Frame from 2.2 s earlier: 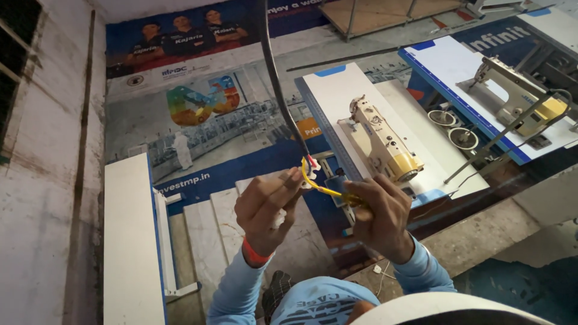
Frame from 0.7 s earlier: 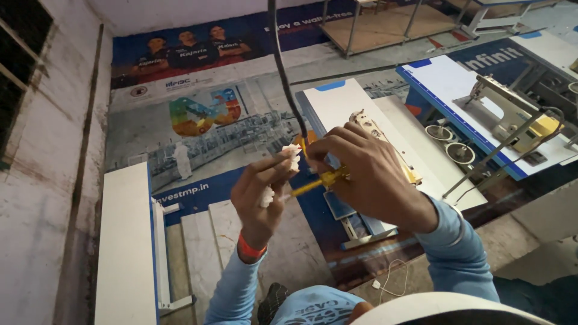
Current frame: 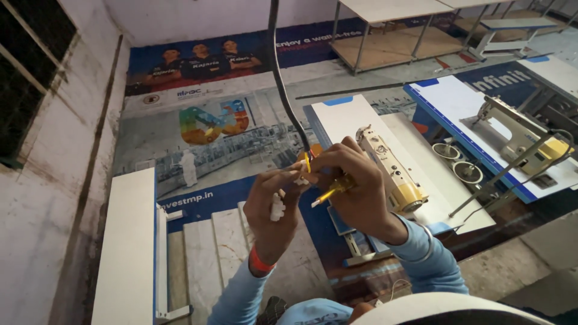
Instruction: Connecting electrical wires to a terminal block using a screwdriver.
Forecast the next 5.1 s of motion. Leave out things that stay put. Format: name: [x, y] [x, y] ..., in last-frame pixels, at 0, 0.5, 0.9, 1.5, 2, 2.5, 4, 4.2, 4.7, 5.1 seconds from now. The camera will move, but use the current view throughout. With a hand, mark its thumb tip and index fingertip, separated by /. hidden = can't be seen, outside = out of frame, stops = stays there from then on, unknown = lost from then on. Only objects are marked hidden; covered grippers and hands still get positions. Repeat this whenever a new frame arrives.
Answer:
yellow screwdriver: [336, 188] [334, 192] [338, 196] [346, 199] [346, 207] [351, 223] [365, 214] [364, 212] [362, 208] [356, 210]
white wired terminal block: [302, 174] [301, 172] [303, 170] [310, 166] [315, 177] [320, 187] [323, 181] [322, 180] [320, 178] [317, 177]
black electrical cable: [278, 83] [280, 83] [286, 84] [282, 79] [288, 72] [295, 94] [299, 88] [300, 90] [299, 93] [295, 93]
small white connector strip: [277, 207] [277, 207] [282, 209] [287, 212] [279, 208] [278, 209] [295, 228] [294, 226] [289, 220] [288, 221]
left hand: [305, 183]/[296, 171] [305, 182]/[294, 171] [302, 181]/[295, 169] [306, 183]/[305, 170] [309, 188]/[304, 177] [315, 198]/[306, 182] [321, 195]/[316, 187] [320, 193]/[314, 186] [315, 192]/[312, 180] [312, 192]/[309, 183]
right hand: [307, 177]/[312, 169] [308, 176]/[310, 166] [313, 174]/[316, 165] [320, 179]/[324, 167] [353, 216]/[355, 205] [360, 228]/[362, 215] [365, 216]/[369, 200] [369, 220]/[370, 200] [376, 217]/[372, 201] [372, 214]/[369, 199]

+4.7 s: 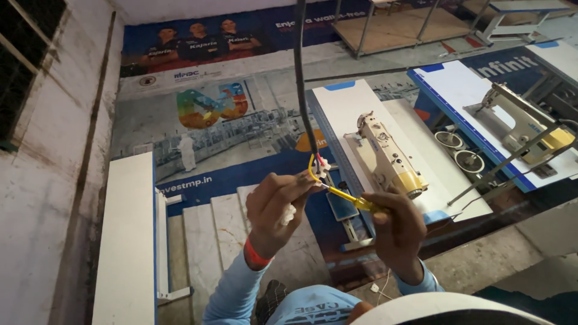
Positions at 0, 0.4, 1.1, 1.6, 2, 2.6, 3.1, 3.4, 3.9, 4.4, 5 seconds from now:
yellow screwdriver: [361, 203] [355, 205] [361, 204] [363, 204] [362, 204] [361, 199] [338, 172] [329, 155] [344, 152] [338, 156] [335, 175]
white wired terminal block: [320, 172] [317, 172] [323, 174] [324, 174] [323, 173] [326, 171] [313, 155] [308, 153] [308, 157] stops
black electrical cable: [300, 83] [295, 83] [301, 79] [301, 77] [307, 75] [316, 76] [295, 69] [300, 66] [296, 65] [289, 62] [281, 60]
small white connector strip: [287, 215] [286, 216] [293, 220] [291, 221] [292, 219] [296, 221] [296, 203] [295, 200] [286, 198] [290, 198] [299, 195]
left hand: [314, 186]/[312, 175] [312, 187]/[309, 178] [321, 188]/[313, 179] [318, 189]/[313, 178] [319, 186]/[314, 176] [320, 189]/[318, 178] [315, 173]/[310, 165] [316, 169]/[304, 161] [313, 170]/[306, 155] [310, 170]/[305, 154] [305, 176]/[305, 152]
right hand: [376, 213]/[372, 196] [372, 209]/[369, 194] [369, 210]/[369, 193] [365, 206]/[366, 191] [366, 207]/[367, 196] [361, 201]/[363, 189] [323, 171]/[323, 152] [319, 158]/[321, 144] [318, 157]/[322, 147] [315, 158]/[321, 149] [324, 158]/[322, 150]

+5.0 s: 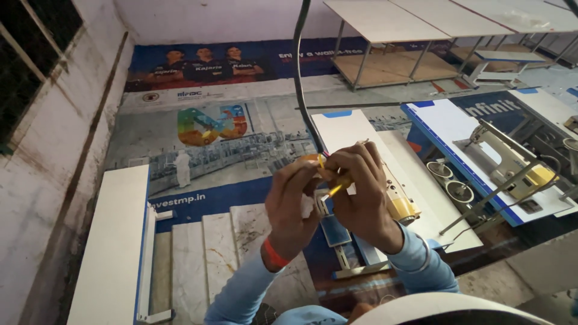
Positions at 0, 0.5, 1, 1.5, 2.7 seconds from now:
yellow screwdriver: [341, 186] [354, 183] [366, 195] [355, 204] [333, 208]
black electrical cable: [297, 81] [291, 73] [293, 70] [299, 87] [298, 67]
small white connector strip: [306, 204] [291, 202] [283, 206] [288, 218] [282, 211]
left hand: [312, 187]/[314, 163] [303, 179]/[311, 163] [306, 179]/[309, 167] [302, 186]/[311, 174] [299, 190]/[302, 178]
right hand: [331, 170]/[331, 162] [347, 176]/[350, 165] [360, 206]/[363, 186] [361, 220]/[358, 195] [325, 178]/[309, 175]

